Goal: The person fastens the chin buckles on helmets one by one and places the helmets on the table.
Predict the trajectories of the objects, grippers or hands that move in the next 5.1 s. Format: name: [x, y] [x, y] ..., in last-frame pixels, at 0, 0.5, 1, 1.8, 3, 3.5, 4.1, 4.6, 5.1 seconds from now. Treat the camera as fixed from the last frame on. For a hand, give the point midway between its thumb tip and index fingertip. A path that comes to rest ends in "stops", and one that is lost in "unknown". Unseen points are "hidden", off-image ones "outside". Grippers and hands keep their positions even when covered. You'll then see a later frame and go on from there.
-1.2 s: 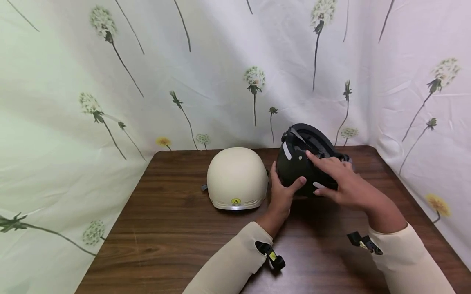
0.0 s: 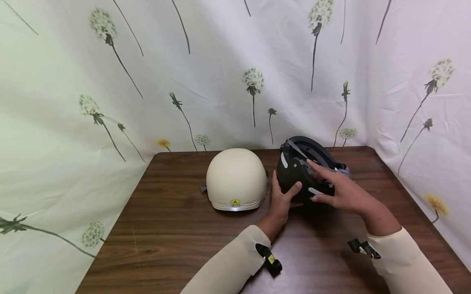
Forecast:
left hand: [277, 174] [276, 169] [280, 167] [278, 165] [275, 164] [276, 164] [277, 162] [284, 156] [303, 153]
right hand: [300, 179] [305, 178] [311, 177] [319, 173] [325, 167] [330, 166] [331, 165] [335, 165] [336, 169]

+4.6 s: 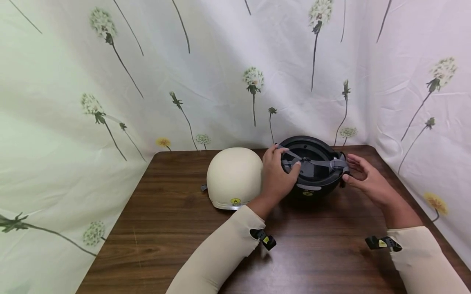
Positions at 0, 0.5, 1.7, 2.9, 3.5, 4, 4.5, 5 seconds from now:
left hand: [284, 156] [303, 152] [327, 154] [333, 159] [329, 160] [327, 162] [331, 161] [331, 156]
right hand: [335, 164] [336, 168] [330, 174] [334, 172] [336, 173] stops

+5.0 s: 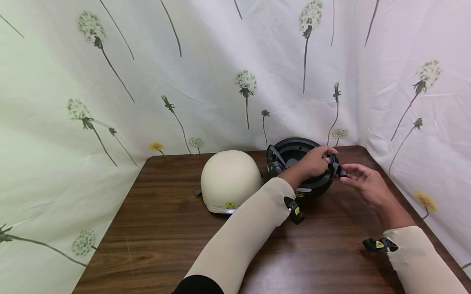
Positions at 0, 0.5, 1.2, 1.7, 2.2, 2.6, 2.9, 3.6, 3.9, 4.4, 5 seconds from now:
left hand: [324, 157] [322, 152] [319, 151] [317, 148] [315, 147] [311, 147] [307, 144] [298, 145] [296, 145] [292, 148] [292, 149]
right hand: [331, 173] [333, 170] [333, 165] [332, 162] [331, 159] [330, 155] [327, 151] [318, 153] [314, 151] [309, 153] [309, 153]

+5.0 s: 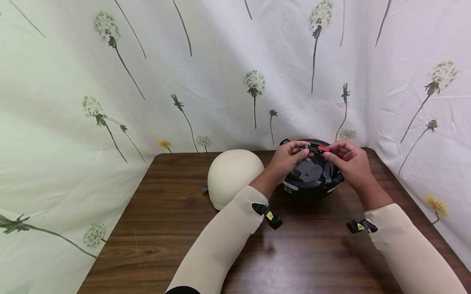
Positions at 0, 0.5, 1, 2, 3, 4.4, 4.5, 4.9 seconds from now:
left hand: [300, 147] [300, 148] [301, 148] [306, 151] [306, 149] [300, 151] [298, 151] [290, 152]
right hand: [317, 152] [317, 151] [317, 150] [315, 150] [316, 146] [324, 151] [325, 152] [327, 157]

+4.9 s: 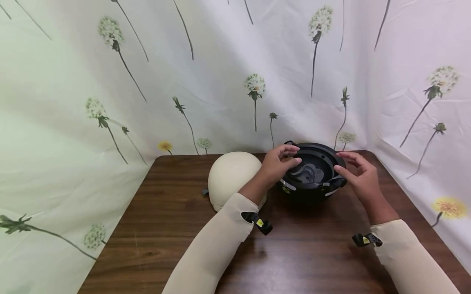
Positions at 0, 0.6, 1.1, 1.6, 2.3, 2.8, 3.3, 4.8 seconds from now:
left hand: [290, 155] [286, 159] [288, 167] [290, 173] [290, 174] [291, 173] [295, 177] [301, 178]

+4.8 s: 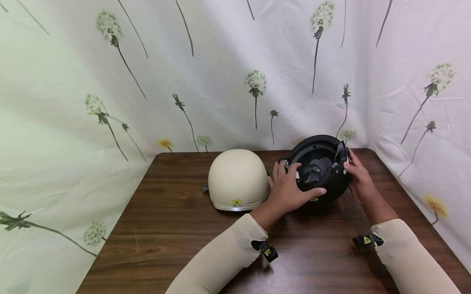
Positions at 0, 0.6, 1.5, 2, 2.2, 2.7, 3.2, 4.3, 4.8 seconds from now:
left hand: [302, 176] [316, 175] [312, 168] [309, 162] [312, 163] [312, 164] [310, 163] [300, 171] [297, 171]
right hand: [334, 153] [335, 154] [335, 163] [329, 162] [330, 162] [333, 164] [334, 161] [331, 159] [329, 158]

